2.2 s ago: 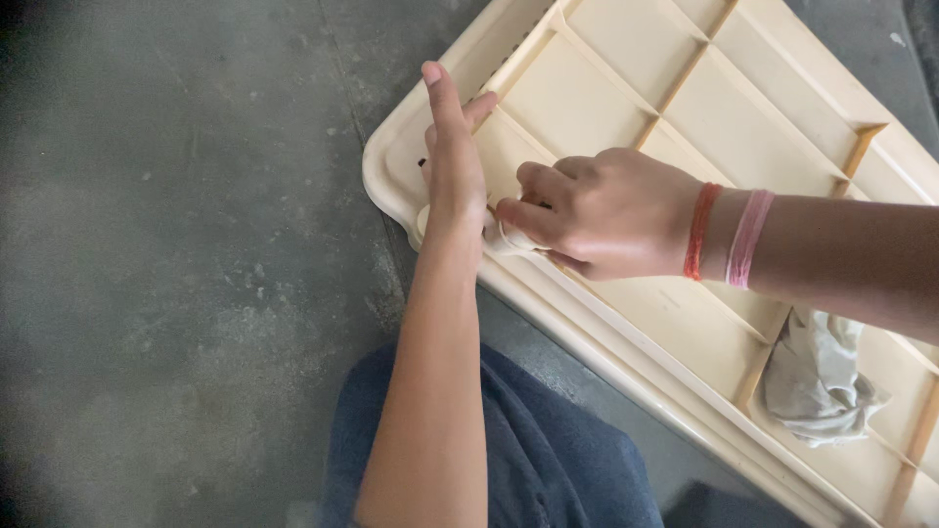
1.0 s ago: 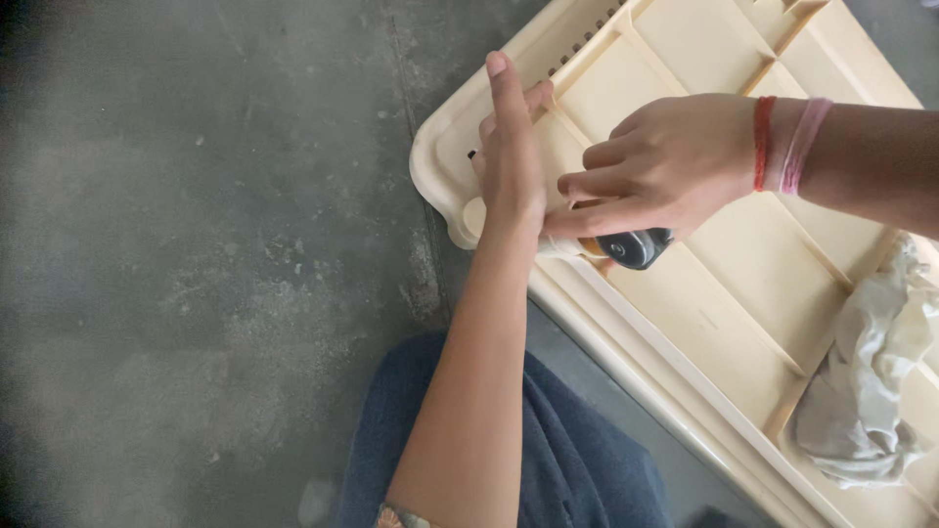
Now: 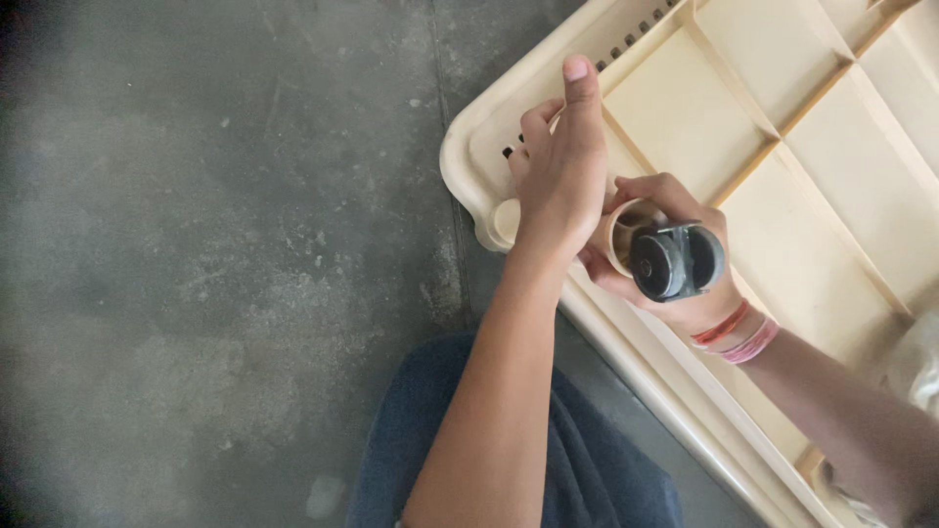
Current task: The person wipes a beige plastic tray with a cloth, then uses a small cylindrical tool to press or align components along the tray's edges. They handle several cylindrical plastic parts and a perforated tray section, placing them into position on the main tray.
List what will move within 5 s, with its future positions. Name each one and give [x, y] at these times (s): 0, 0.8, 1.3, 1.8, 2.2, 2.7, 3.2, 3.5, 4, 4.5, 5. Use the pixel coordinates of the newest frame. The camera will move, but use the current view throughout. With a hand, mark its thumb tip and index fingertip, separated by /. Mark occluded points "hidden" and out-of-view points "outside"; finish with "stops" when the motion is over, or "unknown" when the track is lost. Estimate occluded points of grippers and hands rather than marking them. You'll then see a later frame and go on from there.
black caster wheel with beige stem: [660, 252] [650, 243] [637, 251] [645, 239] [649, 233] [638, 237] [648, 251] [654, 256] [654, 256] [663, 248] [657, 255]
left hand: [577, 74]/[559, 109] [563, 71]/[558, 110] [563, 71]/[551, 112] [567, 64]/[559, 104] [524, 61]/[580, 86] [501, 59]/[588, 79] [501, 63]/[593, 89] [504, 55]/[556, 63] [514, 60]/[543, 56] [491, 58]/[567, 85] [497, 75]/[568, 94]
right hand: [589, 267]/[615, 195] [601, 283]/[628, 179] [602, 286]/[602, 201] [624, 304]/[647, 185] [581, 252]/[651, 199] [618, 268]/[625, 203] [638, 284]/[617, 206] [655, 289]/[597, 215] [585, 248]/[612, 263] [629, 289]/[638, 269] [578, 275]/[626, 257]

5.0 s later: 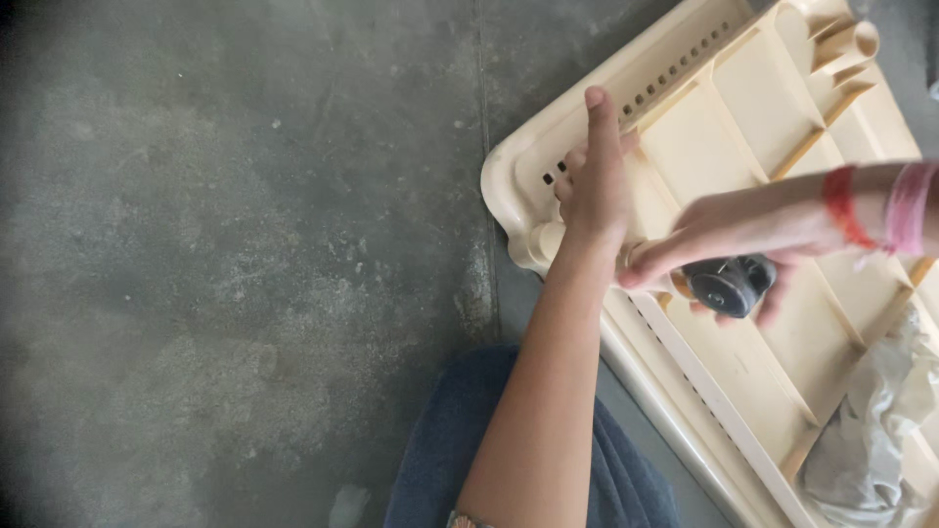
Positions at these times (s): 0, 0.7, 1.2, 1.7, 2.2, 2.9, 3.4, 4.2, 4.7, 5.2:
black caster wheel with beige stem: [710, 282] [678, 263] [666, 262] [673, 265] [683, 262] [710, 268] [680, 265] [673, 247] [689, 265] [670, 256]
left hand: [596, 106]/[629, 131] [589, 101]/[620, 126] [590, 103]/[606, 130] [598, 106]/[614, 132] [595, 99]/[612, 131] [588, 97]/[613, 123] [582, 96]/[628, 127] [590, 97]/[632, 129] [594, 95]/[628, 124] [599, 92]/[606, 125]
right hand: [638, 290]/[675, 280] [676, 315]/[678, 239] [701, 285]/[677, 239] [700, 276]/[677, 241] [689, 306]/[699, 259] [738, 279]/[658, 227] [710, 280]/[676, 230] [666, 290]/[701, 261] [672, 325]/[652, 214] [685, 295]/[684, 246]

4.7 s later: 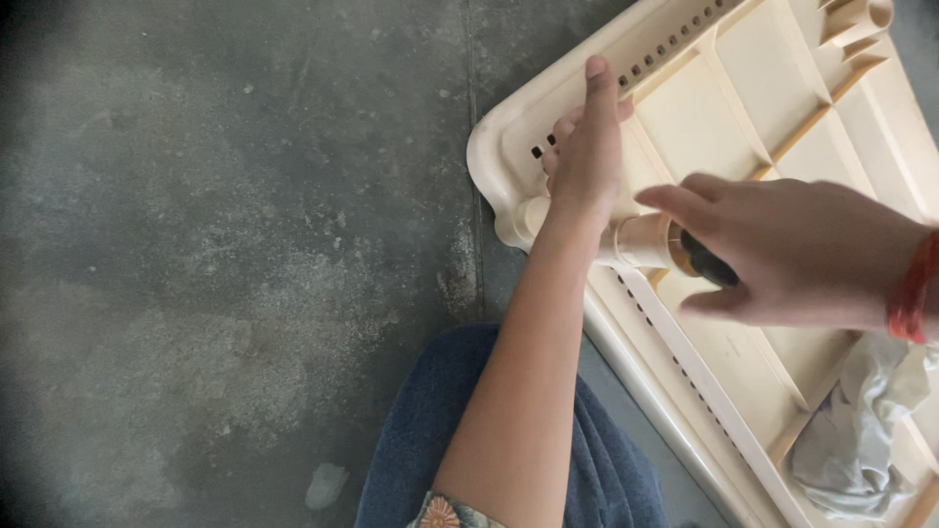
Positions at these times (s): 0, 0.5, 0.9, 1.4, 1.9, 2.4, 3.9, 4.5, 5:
black caster wheel with beige stem: [685, 248] [667, 238] [685, 259] [685, 270] [671, 265] [658, 228] [666, 235] [667, 235] [680, 228]
left hand: [595, 68]/[628, 104] [600, 66]/[604, 104] [597, 69]/[599, 108] [601, 70]/[629, 107] [585, 51]/[601, 105] [584, 38]/[603, 71] [604, 78]/[611, 103] [618, 63]/[592, 86] [605, 75]/[623, 117]
right hand: [667, 308]/[650, 195] [680, 278]/[680, 230] [644, 288]/[677, 251] [657, 329]/[631, 214] [638, 258]/[624, 237] [608, 232]/[624, 190] [605, 234]/[651, 191] [612, 255]/[633, 215] [624, 217]/[671, 203]

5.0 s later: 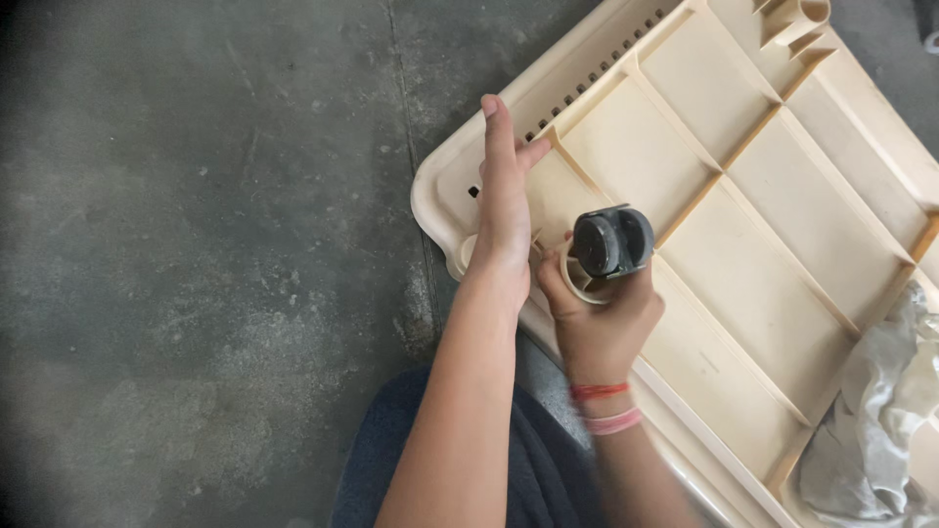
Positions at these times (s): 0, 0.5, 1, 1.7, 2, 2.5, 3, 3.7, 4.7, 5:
black caster wheel with beige stem: [606, 251] [607, 250] [596, 202] [597, 243] [581, 254] [613, 213] hidden hidden [761, 474] [748, 466]
beige ribbed plastic tray: [778, 271] [778, 271] [778, 271] [778, 271] [778, 271] [778, 271] [675, 240] [721, 301] [876, 351] [889, 337]
left hand: [488, 115]/[546, 143] [485, 118]/[529, 138] [477, 127]/[502, 123] [477, 126]/[518, 135] [480, 118]/[509, 138] [459, 96]/[520, 121] [461, 98]/[499, 127] [458, 102]/[491, 108] [696, 309]/[675, 321] [693, 304]/[675, 317]
right hand: [547, 247]/[594, 226] [560, 317]/[577, 181] [536, 242]/[555, 191] [533, 261]/[563, 232] [528, 282]/[656, 204] [576, 256]/[574, 230] [581, 255]/[563, 256] [608, 279]/[584, 269] [739, 504]/[770, 453] [761, 503]/[770, 462]

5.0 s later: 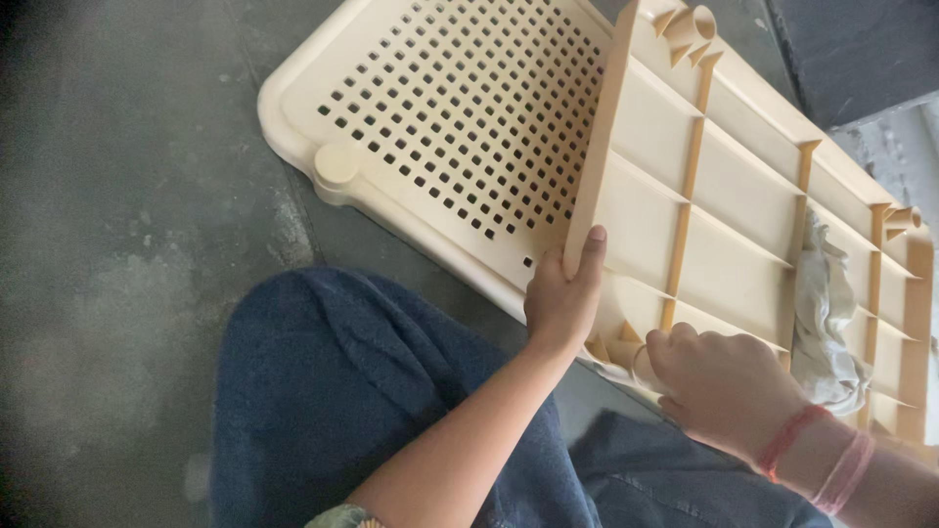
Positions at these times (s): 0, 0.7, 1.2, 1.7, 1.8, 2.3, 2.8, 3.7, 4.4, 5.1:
black caster wheel with beige stem: [656, 368] [652, 370] [657, 371] [657, 370] [656, 369] [699, 391] [654, 376] [650, 364] [676, 348] [673, 233]
beige ribbed plastic tray: [751, 242] [759, 242] [772, 245] [774, 246] [775, 246] [766, 244] [766, 249] [769, 250] [778, 256] [825, 260]
left hand: [600, 232]/[589, 251] [598, 234]/[589, 265] [607, 256]/[592, 261] [608, 259]/[590, 262] [612, 252]/[593, 265] [612, 233]/[600, 263] [608, 239]/[593, 262] [611, 231]/[592, 253] [598, 229]/[574, 260] [654, 142]/[625, 162]
right hand: [668, 396]/[673, 361] [673, 394]/[673, 364] [677, 393]/[678, 365] [679, 396]/[678, 369] [679, 392]/[678, 367] [660, 405]/[677, 355] [685, 396]/[679, 372] [692, 370]/[664, 341] [685, 393]/[663, 356] [709, 202]/[658, 242]

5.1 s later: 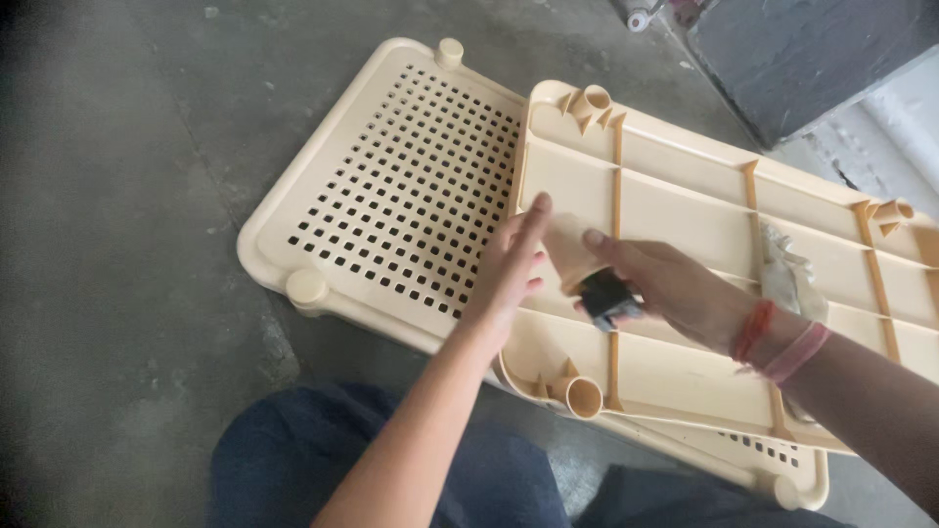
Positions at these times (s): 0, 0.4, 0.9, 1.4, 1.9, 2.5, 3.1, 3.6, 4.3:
black caster wheel with beige stem: [590, 274] [500, 257] [487, 299] [476, 337] [369, 284] [637, 383] [708, 406] [701, 406] [695, 405]
beige ribbed plastic tray: [707, 268] [694, 264] [694, 264] [710, 298] [646, 286] [611, 256] stops
black caster wheel with beige stem: hidden hidden hidden hidden outside outside [928, 490] [924, 483] [918, 487]
left hand: [537, 211]/[538, 222] [516, 186]/[516, 213] [564, 330]/[534, 290] [537, 369]/[531, 346] [447, 317]/[438, 294] [721, 404]/[709, 374] [753, 472]/[781, 397] [746, 464]/[777, 398] [740, 468]/[777, 395]
right hand: [603, 244]/[586, 283] [619, 151]/[611, 154] [664, 436]/[629, 340] [634, 429]/[590, 379] [544, 387]/[503, 340] [824, 412]/[818, 376] [869, 499]/[883, 470] [861, 498]/[873, 469] [861, 503]/[848, 470]

